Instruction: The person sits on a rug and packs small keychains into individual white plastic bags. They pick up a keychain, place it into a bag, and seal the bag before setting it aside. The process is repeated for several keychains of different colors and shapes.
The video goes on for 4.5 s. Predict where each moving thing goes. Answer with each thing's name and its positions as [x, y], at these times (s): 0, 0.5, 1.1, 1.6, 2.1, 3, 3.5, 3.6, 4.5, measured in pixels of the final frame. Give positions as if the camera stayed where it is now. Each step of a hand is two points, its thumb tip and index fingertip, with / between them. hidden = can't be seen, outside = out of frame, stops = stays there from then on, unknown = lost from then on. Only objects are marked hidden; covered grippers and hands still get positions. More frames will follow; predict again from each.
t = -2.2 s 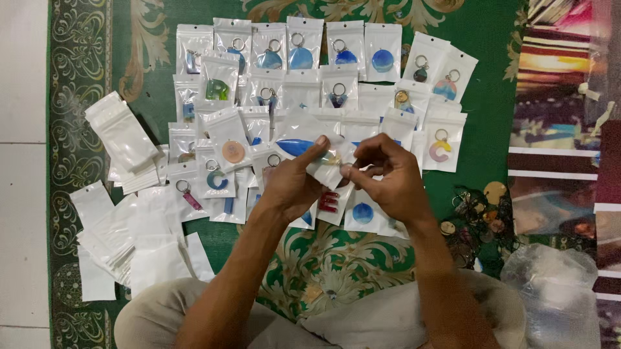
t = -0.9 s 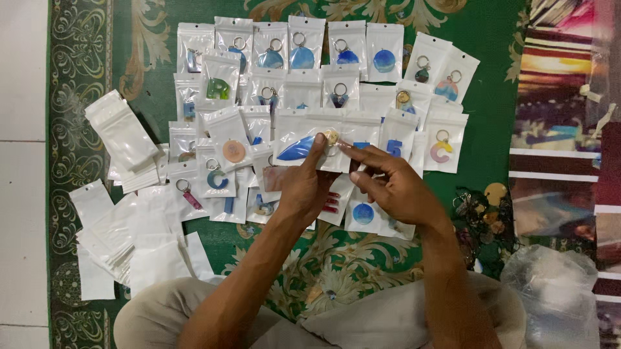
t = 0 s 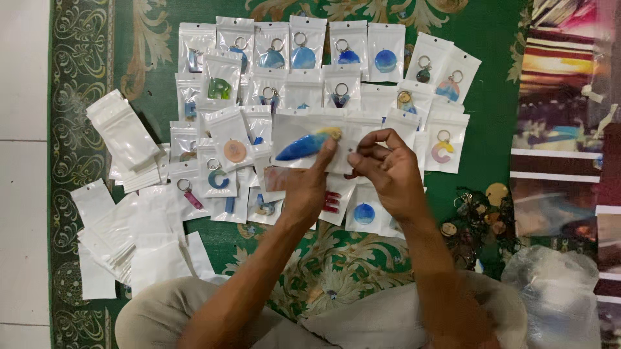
blue and yellow leaf-shaped keychain: [306, 145] [352, 181] [347, 188] [345, 191] [343, 187] [333, 175] [283, 141] [285, 139] [301, 136]
small white zip bag: [318, 146] [357, 177] [353, 180] [348, 184] [346, 178] [333, 169] [278, 138] [285, 135] [300, 133]
small white zip bag: [128, 137] [128, 137] [128, 137] [128, 137] [128, 137] [128, 137] [128, 137] [128, 137] [148, 135]
left hand: [343, 139]/[342, 143] [349, 165]/[354, 148] [342, 151]/[346, 159] [343, 150]/[339, 169] [353, 160]/[348, 162] [328, 140]/[321, 164] [241, 175]/[241, 158] [237, 190]/[235, 179] [157, 170]/[153, 161]
right hand: [350, 156]/[357, 143] [365, 155]/[364, 155] [360, 156]/[360, 163] [354, 153]/[362, 163] [357, 156]/[368, 168] [349, 146]/[357, 166] [292, 121]/[293, 134] [285, 120]/[293, 117] [153, 161]/[163, 163]

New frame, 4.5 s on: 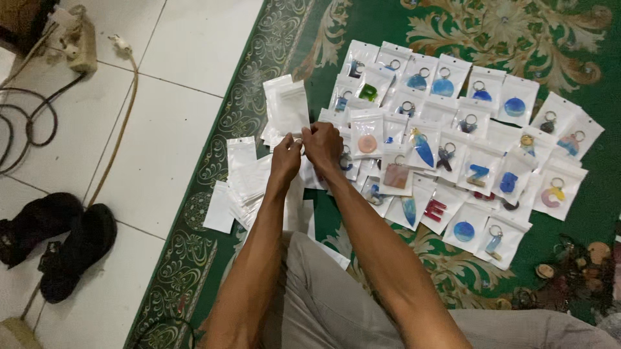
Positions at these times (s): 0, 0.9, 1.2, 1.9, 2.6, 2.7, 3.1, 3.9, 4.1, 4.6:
small white zip bag: [291, 113] [425, 215] [448, 261] [467, 242] [472, 244] [467, 240] [457, 233] [472, 246] [471, 245] [443, 219]
left hand: [299, 140]/[290, 134] [448, 213]/[430, 216] [467, 262]/[442, 251] [510, 252]/[490, 225] [499, 257]/[495, 248] [484, 247]/[483, 240] [467, 240]/[477, 225] [468, 269]/[490, 248] [472, 267]/[492, 249] [467, 241]/[460, 218]
right hand: [302, 131]/[306, 136] [474, 234]/[471, 211] [494, 254]/[482, 241] [498, 240]/[504, 248] [489, 256]/[494, 257] [488, 252]/[491, 252] [483, 245]/[486, 249] [483, 258]/[487, 254] [475, 251]/[478, 250] [560, 249]/[555, 242]

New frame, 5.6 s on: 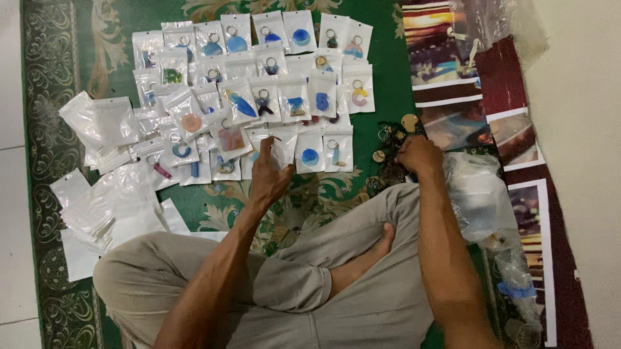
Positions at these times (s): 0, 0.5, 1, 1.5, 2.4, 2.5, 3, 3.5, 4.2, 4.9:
small white zip bag: [278, 150] [277, 151] [277, 152] [276, 151] [275, 182] [274, 181] [273, 179] [272, 175] [271, 177] [273, 161]
red tooth-shaped keychain: hidden hidden [396, 137] [423, 121] [289, 161] [292, 158] [286, 153] [283, 159] [281, 159] [292, 150]
left hand: [291, 165]/[276, 138] [290, 165]/[275, 140] [291, 166]/[278, 143] [289, 166]/[278, 145] [286, 162]/[285, 159] [283, 159]/[286, 158] [278, 154]/[278, 151] [272, 150]/[271, 156] [273, 151]/[275, 150] [295, 161]/[289, 146]
right hand: [399, 155]/[403, 153] [372, 154]/[378, 154] [401, 130]/[406, 127] [416, 121]/[417, 112] [296, 149]/[296, 152] [299, 147]/[297, 153] [295, 145]/[295, 157] [289, 152]/[289, 165] [287, 160]/[289, 162] [293, 150]/[291, 138]

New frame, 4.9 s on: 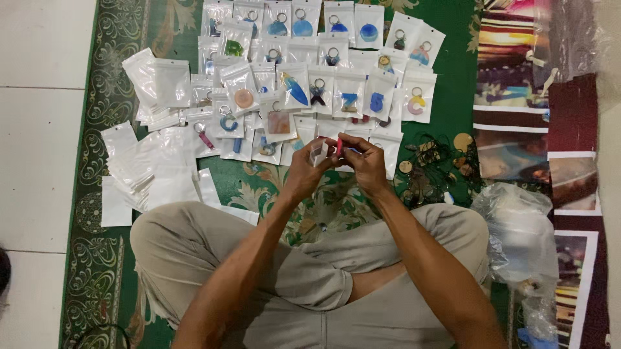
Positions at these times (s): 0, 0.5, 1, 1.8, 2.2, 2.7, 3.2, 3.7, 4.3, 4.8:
small white zip bag: [318, 154] [315, 153] [314, 171] [313, 166] [313, 169] [312, 169] [314, 150] [331, 160] [331, 154] [325, 144]
red tooth-shaped keychain: [340, 146] [337, 142] [336, 145] [334, 147] [329, 151] [331, 147] [331, 151] [332, 157] [332, 153] [322, 143]
left hand: [341, 159]/[337, 143] [335, 155]/[331, 141] [327, 148]/[327, 148] [334, 151]/[330, 143] [329, 151]/[328, 148] [332, 153]/[329, 143] [333, 156]/[326, 140] [321, 162]/[331, 148] [321, 153]/[313, 145] [323, 147]/[315, 144]
right hand: [341, 147]/[340, 134] [333, 153]/[341, 127] [337, 149]/[336, 142] [329, 157]/[335, 142] [327, 158]/[335, 156] [332, 153]/[328, 153] [339, 147]/[338, 143] [330, 159]/[336, 156] [337, 154]/[342, 148] [364, 126]/[343, 140]

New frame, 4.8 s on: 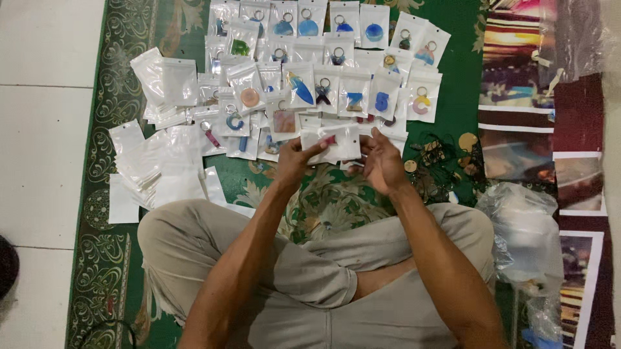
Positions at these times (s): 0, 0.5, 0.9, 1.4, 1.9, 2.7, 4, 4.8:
small white zip bag: [331, 143] [351, 158] [349, 162] [339, 169] [339, 164] [329, 151] [282, 88] [282, 88]
red tooth-shaped keychain: [328, 142] [348, 160] [345, 167] [336, 172] [336, 167] [324, 155] [281, 92] [281, 92]
small white zip bag: [180, 82] [180, 82] [180, 82] [180, 82] [180, 82] [180, 82] [172, 85] [195, 79]
left hand: [329, 146]/[321, 143] [348, 180]/[351, 162] [345, 160]/[349, 152] [340, 150]/[340, 159] [328, 140]/[328, 159] [319, 135]/[321, 138] [177, 103]/[162, 109] [181, 101]/[175, 93]
right hand: [370, 125]/[349, 139] [362, 135]/[363, 138] [353, 142]/[358, 149] [344, 150]/[358, 161] [352, 141]/[352, 153] [331, 151]/[339, 159] [193, 108]/[191, 101] [237, 96]/[240, 86]

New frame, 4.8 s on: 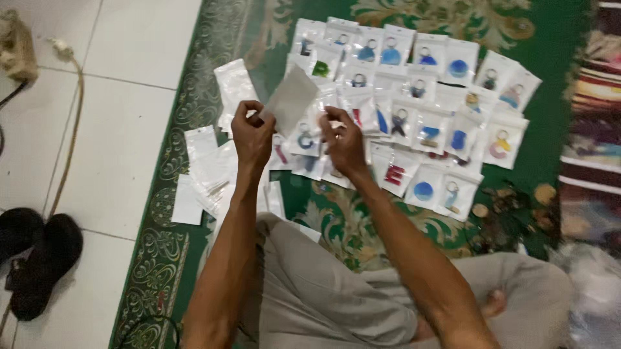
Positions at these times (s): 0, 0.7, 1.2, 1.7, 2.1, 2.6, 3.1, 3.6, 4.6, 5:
small white zip bag: [289, 100] [425, 228] [423, 244] [415, 239] [408, 237] [406, 237] [403, 243] [404, 244] [399, 228] [408, 250]
tan square keychain: hidden hidden hidden hidden [522, 197] [536, 200] [550, 196] [578, 185] [427, 198] [504, 201]
left hand: [268, 119]/[264, 110] [408, 223]/[403, 203] [415, 232]/[393, 231] [405, 230]/[408, 221] [398, 226]/[401, 210] [418, 216]/[396, 225] [415, 216]/[399, 230] [417, 219]/[416, 220] [412, 192]/[410, 197] [427, 229]/[430, 216]
right hand: [323, 119]/[325, 109] [432, 220]/[431, 221] [433, 223]/[429, 228] [509, 203]/[507, 197] [516, 205]/[533, 202] [544, 204]/[542, 205] [560, 200]/[564, 196] [578, 197]/[578, 190] [439, 207]/[440, 192] [514, 201]/[512, 187]

